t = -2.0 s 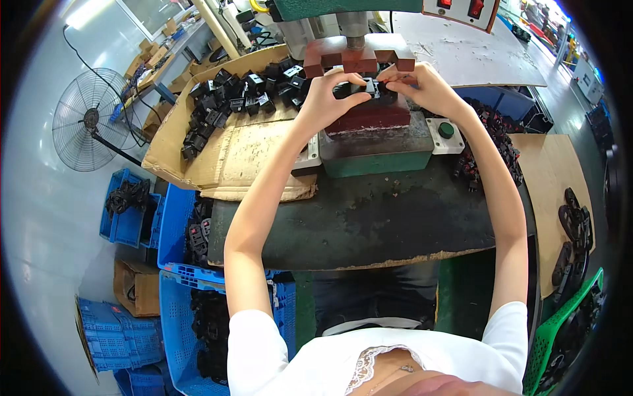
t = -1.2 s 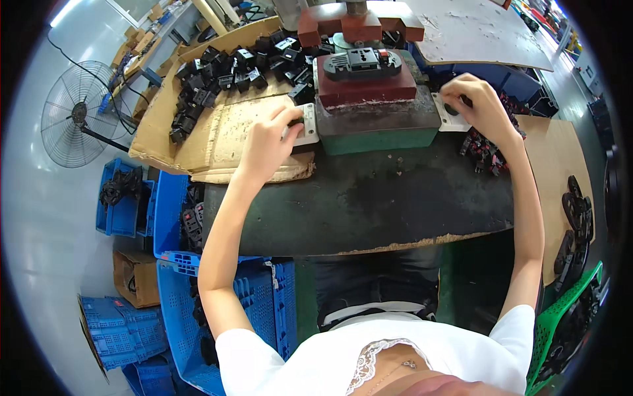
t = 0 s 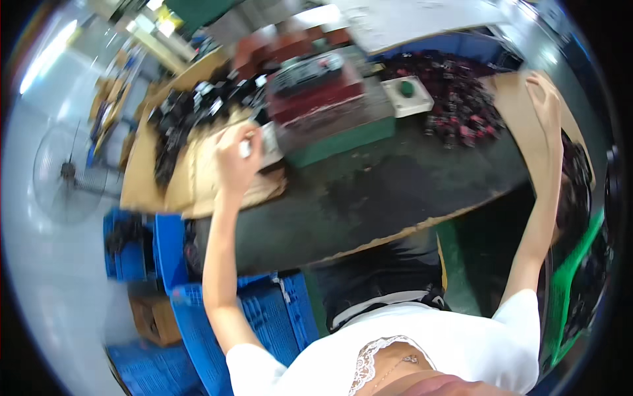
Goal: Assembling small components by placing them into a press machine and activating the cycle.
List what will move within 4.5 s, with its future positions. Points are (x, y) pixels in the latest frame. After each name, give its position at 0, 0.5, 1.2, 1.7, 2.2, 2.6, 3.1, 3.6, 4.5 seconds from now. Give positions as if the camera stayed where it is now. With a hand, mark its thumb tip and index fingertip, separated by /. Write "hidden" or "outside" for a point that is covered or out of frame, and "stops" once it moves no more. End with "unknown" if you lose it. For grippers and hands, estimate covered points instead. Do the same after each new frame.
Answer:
black oval power strip faceplate: (307, 75) (285, 82) (300, 97) (301, 112) (286, 130) (201, 203) (194, 263) hidden hidden
black socket module: (308, 70) (283, 77) (302, 96) (301, 106) (288, 127) (202, 202) hidden hidden hidden
red rocker switch: (324, 63) (304, 72) (325, 86) (324, 95) (314, 113) (211, 187) hidden hidden hidden
black oval power strip faceplate: hidden (561, 139) (552, 128) (547, 116) (492, 57) (312, 79) (298, 79) stops
left hand: (255, 133)/(252, 130) (278, 100)/(270, 77) (296, 124)/(269, 89) (275, 130)/(267, 106) (275, 163)/(248, 124) (205, 228)/(171, 209) (174, 262)/(150, 260) (215, 129)/(215, 112) (232, 115)/(227, 95)
right hand: (528, 84)/(530, 78) (565, 134)/(567, 128) (553, 127)/(554, 121) (549, 124)/(546, 104) (492, 61)/(485, 36) (317, 93)/(294, 76) (303, 86)/(279, 77) (336, 80)/(315, 56) (431, 55)/(432, 52)

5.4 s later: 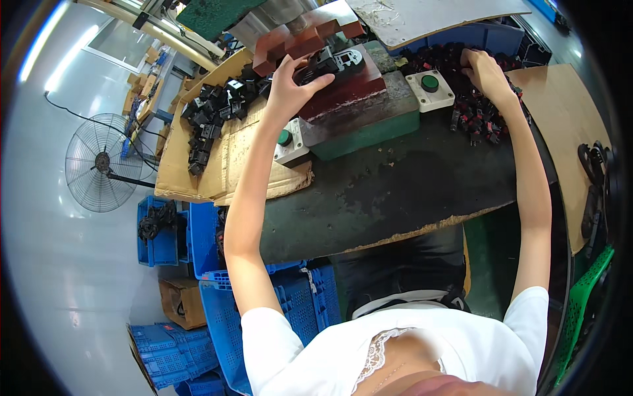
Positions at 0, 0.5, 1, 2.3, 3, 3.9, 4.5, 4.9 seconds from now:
red rocker switch: hidden (450, 50) (444, 41) (343, 56) stops
left hand: (330, 76)/(317, 59) (330, 74)/(323, 55) (322, 77)/(315, 58) (295, 138)/(286, 132) (294, 140)/(285, 131) (291, 139)/(282, 135) (283, 128)/(278, 129) (302, 93)/(288, 61)
right hand: (467, 69)/(467, 63) (454, 54)/(450, 48) (453, 50)/(445, 33) (356, 54)/(351, 47) (447, 86)/(443, 73) (441, 86)/(437, 80) (443, 90)/(439, 83) (573, 103)/(573, 84)

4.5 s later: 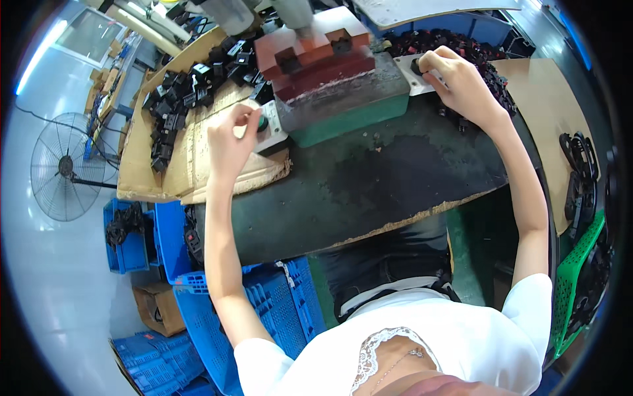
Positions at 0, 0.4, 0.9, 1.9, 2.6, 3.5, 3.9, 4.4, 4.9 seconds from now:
black oval power strip faceplate: (313, 47) (313, 47) (306, 47) (298, 107) (198, 188) (188, 251) hidden hidden hidden
black socket module: (311, 42) (311, 42) (308, 46) (294, 112) (183, 198) hidden hidden hidden hidden
red rocker switch: (334, 35) (334, 35) (333, 36) (325, 101) (185, 179) hidden hidden hidden hidden
black oval power strip faceplate: hidden hidden (581, 156) (575, 100) (322, 102) (333, 36) (321, 41) (316, 46) (316, 47)
left hand: (258, 112)/(251, 114) (279, 73)/(265, 38) (295, 68)/(281, 35) (291, 128)/(276, 85) (215, 207)/(176, 188) (187, 245)/(154, 236) (185, 144)/(181, 128) (214, 96)/(205, 83) (215, 73)/(209, 64)
right hand: (432, 75)/(430, 68) (556, 96)/(557, 79) (579, 156)/(581, 149) (573, 100)/(577, 82) (349, 123)/(330, 106) (358, 39)/(339, 20) (316, 54)/(294, 35) (371, 66)/(353, 47) (457, 29)/(450, 31)

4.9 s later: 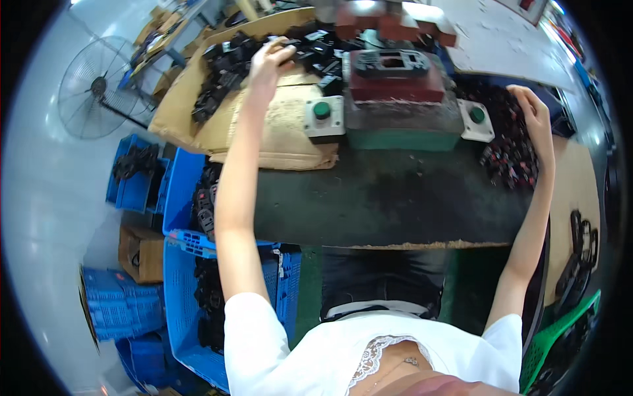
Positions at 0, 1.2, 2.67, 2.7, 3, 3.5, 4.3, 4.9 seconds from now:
black socket module: (283, 51) (394, 52) stops
red rocker switch: hidden (502, 106) (418, 59) (418, 58) (418, 61) (418, 61) (418, 61) (413, 59)
left hand: (291, 49)/(287, 39) (389, 64)/(386, 41) (326, 118)/(326, 112) (325, 119)/(326, 111) (327, 118)/(326, 105) (327, 118)/(325, 112) (324, 85)/(327, 76) (378, 76)/(372, 48)
right hand: (518, 93)/(511, 92) (503, 113)/(504, 101) (428, 60)/(426, 51) (430, 60)/(427, 50) (487, 118)/(488, 112) (485, 122)/(489, 115) (568, 212)/(577, 197) (575, 217)/(585, 196)

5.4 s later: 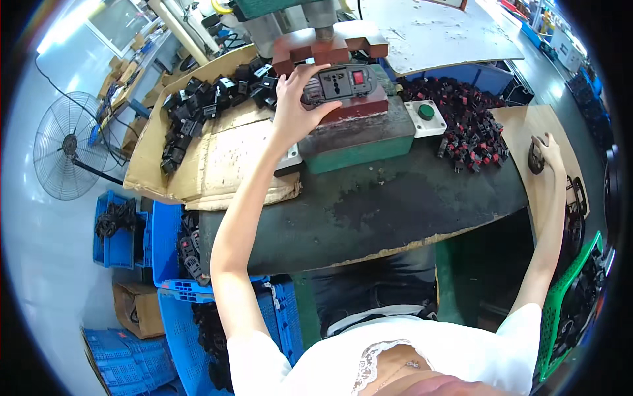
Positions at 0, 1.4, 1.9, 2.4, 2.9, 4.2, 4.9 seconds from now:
black oval power strip faceplate: (336, 84) (173, 233) hidden hidden hidden hidden hidden
black socket module: (335, 83) (171, 233) hidden hidden hidden hidden hidden
red rocker switch: (358, 78) (175, 222) hidden hidden hidden hidden hidden
black oval power strip faceplate: (537, 156) (341, 83) stops
black socket module: hidden hidden hidden (261, 94) (239, 118) (336, 73) (338, 78)
red rocker switch: hidden hidden hidden hidden hidden (379, 59) (355, 68)
left hand: (338, 105)/(321, 70) (185, 244)/(163, 227) (202, 154)/(200, 136) (267, 97)/(258, 89) (229, 120)/(237, 100) (344, 87)/(334, 64) (316, 82)/(311, 69)
right hand: (535, 137)/(544, 132) (364, 96)/(339, 71) (349, 95)/(330, 64) (358, 96)/(345, 64) (466, 92)/(460, 81) (388, 52)/(374, 46) (361, 71)/(355, 65)

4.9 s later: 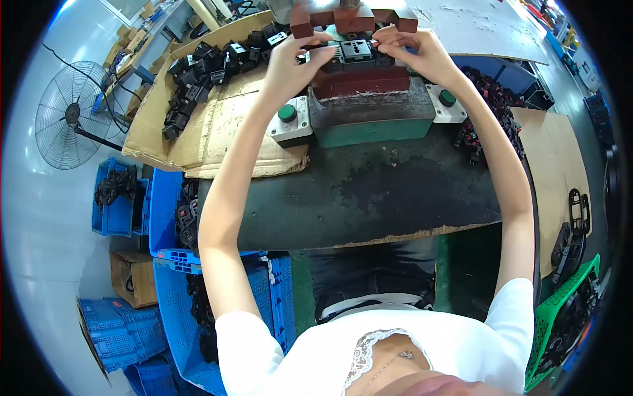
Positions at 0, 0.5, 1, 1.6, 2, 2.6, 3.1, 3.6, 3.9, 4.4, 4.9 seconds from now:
black oval power strip faceplate: (356, 54) (356, 54) (356, 54) (356, 54) (356, 54) (356, 54) (338, 61) (200, 185) (181, 209) (174, 215) hidden
black socket module: (356, 49) (356, 49) (356, 49) (356, 49) (356, 49) (356, 49) (343, 59) (198, 185) (176, 214) (170, 215) hidden
red rocker switch: (376, 44) (380, 46) (383, 49) (383, 50) (383, 50) (383, 50) (362, 52) (212, 171) (188, 196) (175, 199) hidden
black oval power strip faceplate: (578, 211) (578, 211) (578, 211) (578, 211) (578, 211) (579, 211) (567, 199) (567, 180) (533, 87) (385, 45) (406, 52)
left hand: (334, 53)/(329, 39) (296, 117)/(293, 109) (296, 120)/(293, 110) (296, 117)/(290, 105) (297, 118)/(287, 112) (322, 83)/(320, 58) (335, 82)/(323, 49) (208, 194)/(182, 173) (194, 218)/(165, 201) (186, 223)/(162, 212) (185, 172)/(178, 169)
right hand: (382, 48)/(376, 41) (389, 48)/(380, 40) (389, 51)/(382, 42) (454, 104)/(451, 90) (455, 105)/(453, 94) (574, 199)/(585, 191) (563, 189)/(565, 184) (562, 177)/(569, 164) (529, 93)/(529, 92) (430, 73)/(413, 51) (405, 46)/(411, 36)

